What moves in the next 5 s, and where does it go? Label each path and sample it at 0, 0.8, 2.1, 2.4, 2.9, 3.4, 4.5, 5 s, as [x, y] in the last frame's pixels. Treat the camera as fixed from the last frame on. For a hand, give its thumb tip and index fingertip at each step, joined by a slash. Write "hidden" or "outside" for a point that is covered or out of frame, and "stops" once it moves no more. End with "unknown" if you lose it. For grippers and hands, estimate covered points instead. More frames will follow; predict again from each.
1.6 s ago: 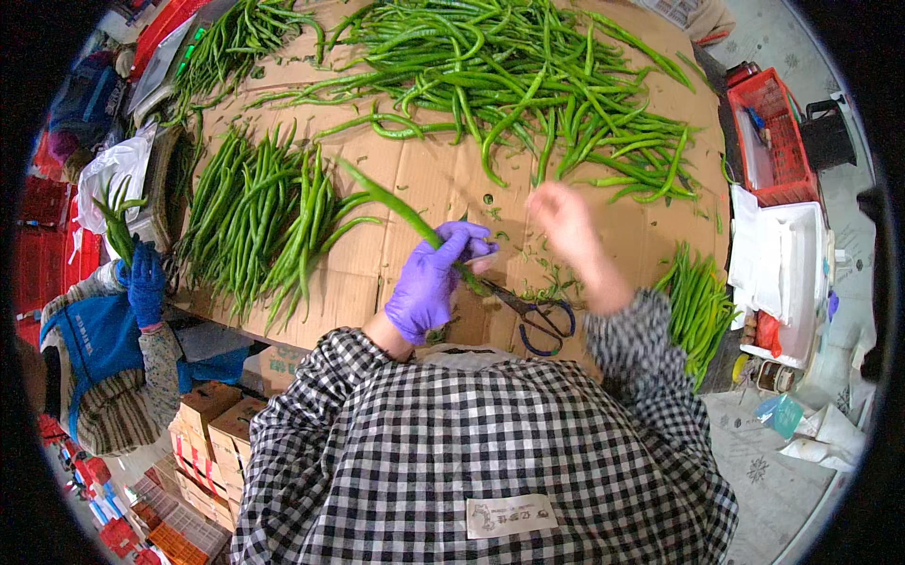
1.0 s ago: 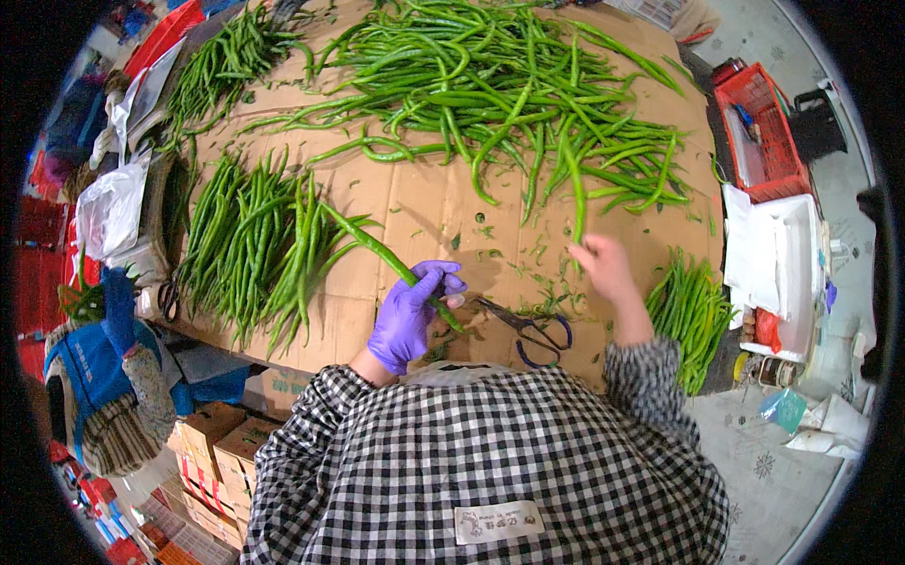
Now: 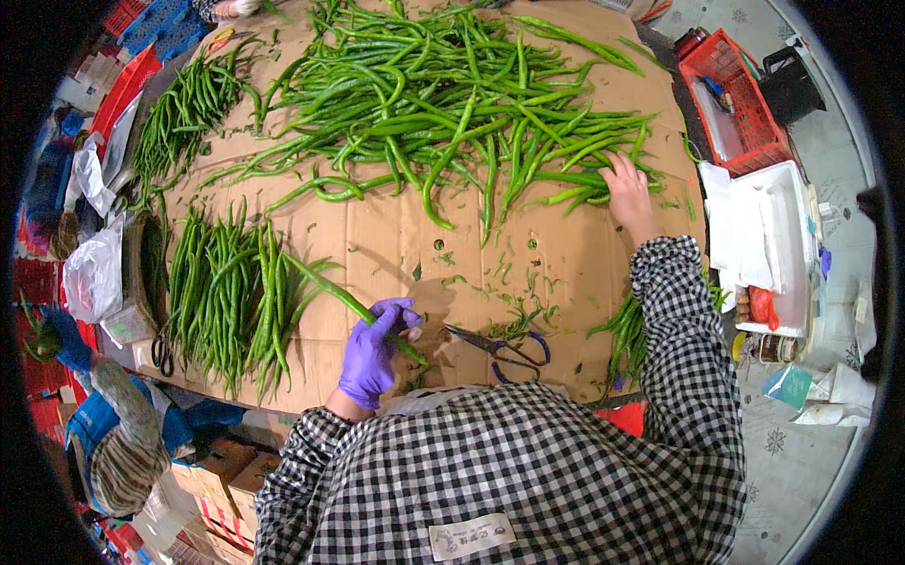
bunch of long green peppers: [356, 307] [321, 315] [369, 288] [361, 284] [373, 285] [346, 289] [362, 307] [365, 306]
small handful of green peppers: [587, 184] [525, 276] [428, 275] [428, 275] [428, 275] hidden hidden hidden
long green chili pepper: hidden hidden [529, 245] [533, 240] [454, 241] [344, 253] hidden hidden
long green chili pepper: hidden hidden hidden hidden hidden hidden [485, 217] [461, 268]
left hand: [393, 308]/[409, 303] [344, 302]/[362, 293] [396, 312]/[409, 301] [388, 302]/[405, 297] [402, 304]/[417, 283] [361, 312]/[377, 289] [364, 307]/[388, 287] [372, 310]/[395, 292]
right hand: [619, 184]/[606, 167] [617, 242]/[592, 214] [526, 266]/[556, 268] [517, 273]/[535, 281] [445, 280]/[447, 283] [414, 228]/[415, 216] [463, 265]/[451, 253] [455, 302]/[447, 293]

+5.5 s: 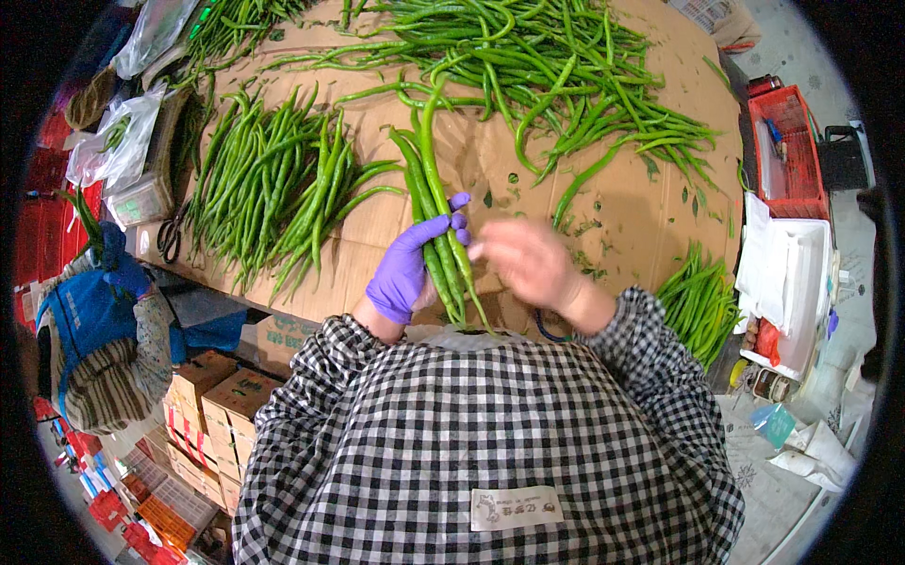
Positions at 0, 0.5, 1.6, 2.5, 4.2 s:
bunch of long green peppers: [436, 209] [426, 212] [419, 199] [427, 203] [451, 211]
curved green chili pepper: [539, 113] [539, 113] [540, 118] [621, 33] hidden
right hand: [502, 250]/[491, 236] [576, 155]/[569, 141] [577, 81]/[569, 74] [595, 66]/[599, 57] [695, 86]/[694, 82]

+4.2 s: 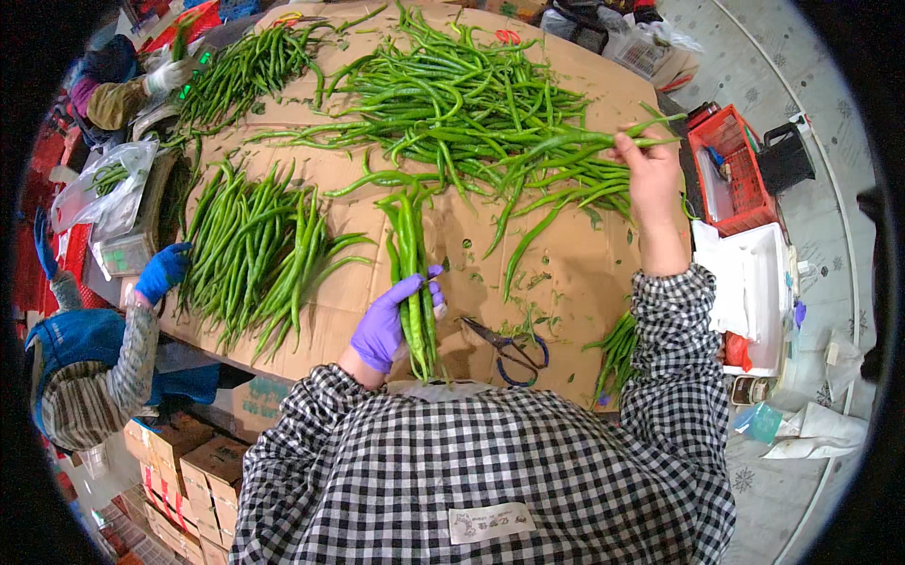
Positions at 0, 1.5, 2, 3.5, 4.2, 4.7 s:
bunch of long green peppers: [414, 275] [414, 228] [438, 237] [455, 282] [431, 292] [378, 269]
light green chili pepper: hidden [472, 167] [508, 207] [528, 287] [704, 292] [654, 323]
left hand: [411, 276]/[438, 269] [445, 310]/[441, 274] [454, 325]/[453, 280] [426, 366]/[451, 307] [411, 363]/[430, 320] [387, 280]/[405, 252]
right hand: [618, 136]/[618, 133] [478, 311]/[472, 296] [482, 317]/[484, 279] [513, 255]/[503, 246] [743, 244]/[728, 250] [663, 307]/[682, 301]

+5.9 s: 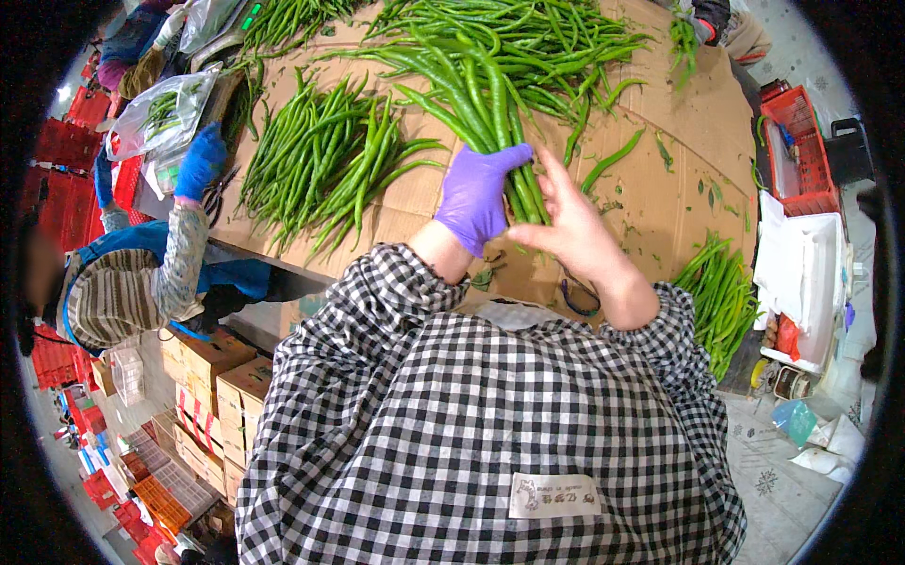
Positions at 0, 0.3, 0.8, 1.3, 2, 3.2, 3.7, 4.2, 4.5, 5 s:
bunch of long green peppers: [488, 127] [506, 135] [523, 156] [508, 162] [447, 128] [301, 122] hidden hidden hidden hidden
bunch of long green peppers: hidden hidden hidden hidden hidden [604, 177] [468, 180] [458, 181] [465, 178] [490, 181]
left hand: [523, 142]/[526, 139] [545, 152]/[536, 139] [493, 123]/[539, 133] [528, 154]/[535, 124] [478, 180]/[436, 121] [434, 179]/[422, 150] [544, 212]/[537, 165] [481, 165]/[505, 177] [492, 168]/[513, 178] [509, 162]/[527, 161]
right hand: [502, 229]/[542, 149] [524, 224]/[531, 161] [567, 209]/[524, 192] [553, 258]/[508, 233] [590, 231]/[565, 222] [635, 159]/[630, 147] [523, 224]/[519, 207] [606, 100]/[606, 120] [612, 107]/[613, 122] [542, 243]/[548, 231]

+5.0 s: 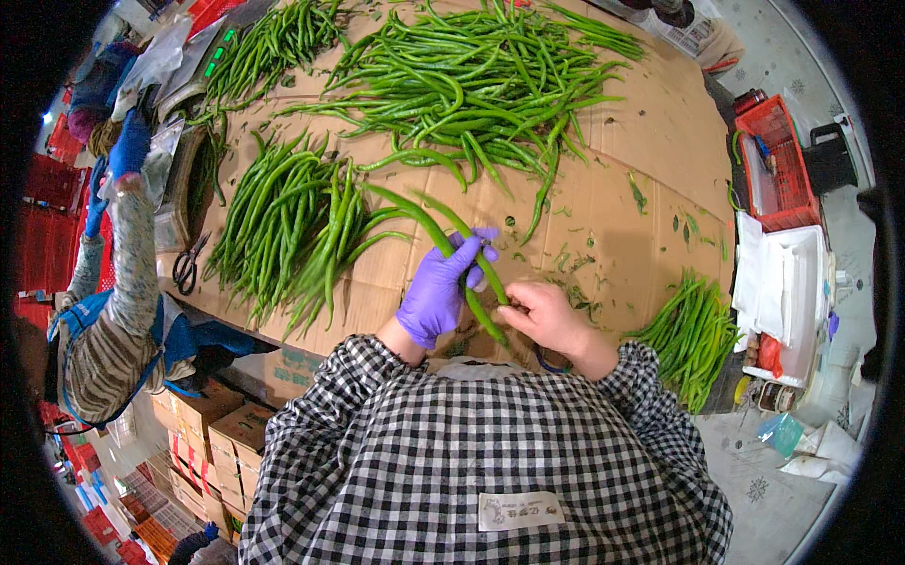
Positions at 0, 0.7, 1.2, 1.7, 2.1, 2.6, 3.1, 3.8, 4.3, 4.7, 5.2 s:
blue-handled scissors: [549, 359] [545, 322] [546, 319] [540, 324] [533, 337] stops
bunch of long green peppers: [452, 254] [425, 263] [439, 269] [419, 267] [428, 273] [446, 262] [408, 253] [425, 234] [465, 243] [463, 239] [383, 251]
curved green chili pepper: hidden hidden hidden hidden hidden hidden hidden [556, 175] [509, 220] [519, 229] hidden
left hand: [467, 237]/[486, 232] [396, 237]/[410, 225] [416, 245]/[428, 236] [405, 241]/[420, 241] [430, 242]/[444, 245] [447, 229]/[470, 216] [418, 240]/[439, 227] [443, 221]/[455, 223] [470, 225]/[506, 225] [472, 232]/[501, 232] [399, 255]/[404, 235]
right hand: [505, 308]/[511, 295] [550, 335]/[562, 304] [517, 326]/[542, 293] [541, 336]/[547, 314] [529, 149]/[520, 136] [494, 292]/[480, 282] [481, 130]/[478, 111] [554, 74]/[543, 81] [503, 123]/[488, 130] [481, 139]/[482, 149] [503, 174]/[514, 162]

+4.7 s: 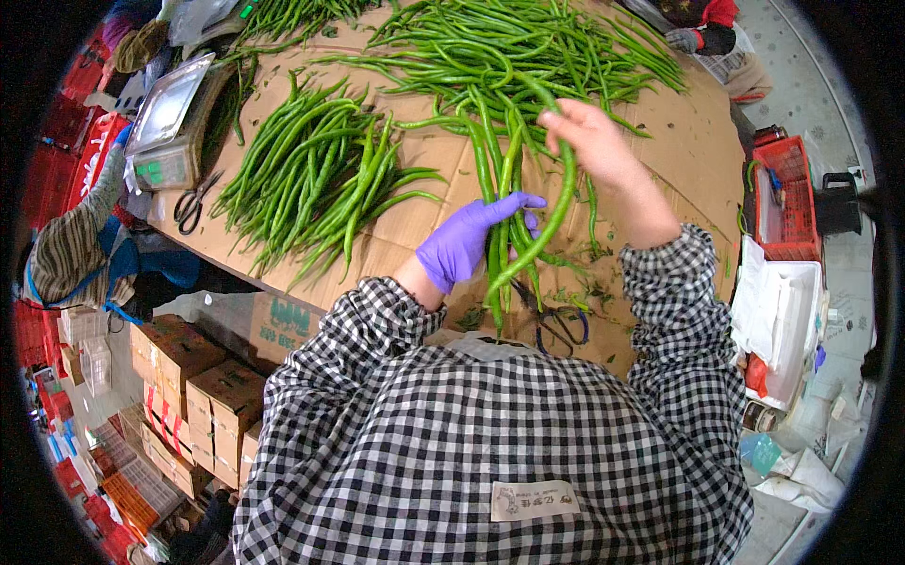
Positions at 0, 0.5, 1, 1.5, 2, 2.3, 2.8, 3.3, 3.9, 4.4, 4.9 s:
bunch of long green peppers: [505, 205] [420, 204] [439, 210] [433, 219] [424, 217] [428, 210] [476, 222] [450, 201] [447, 194] [456, 198] [475, 209]
long hooked green chili pepper: hidden hidden hidden hidden hidden hidden hidden hidden [582, 133] [569, 178] [506, 216]
left hand: [518, 198]/[541, 205] [438, 210]/[443, 192] [457, 213]/[471, 193] [454, 250]/[472, 213] [433, 243]/[457, 210] [442, 223]/[455, 197] [485, 220]/[506, 202] [482, 229]/[486, 193] [478, 241]/[470, 201] [480, 209]/[488, 175] [471, 175]/[493, 170]
right hand: [539, 112]/[537, 122] [535, 154]/[546, 145] [498, 236]/[503, 244] [461, 124]/[453, 113] [540, 100]/[537, 91] [612, 127]/[608, 111] [522, 236]/[503, 218] [549, 159]/[543, 135] [587, 157]/[573, 164] [577, 184]/[555, 189] [503, 197]/[500, 168]

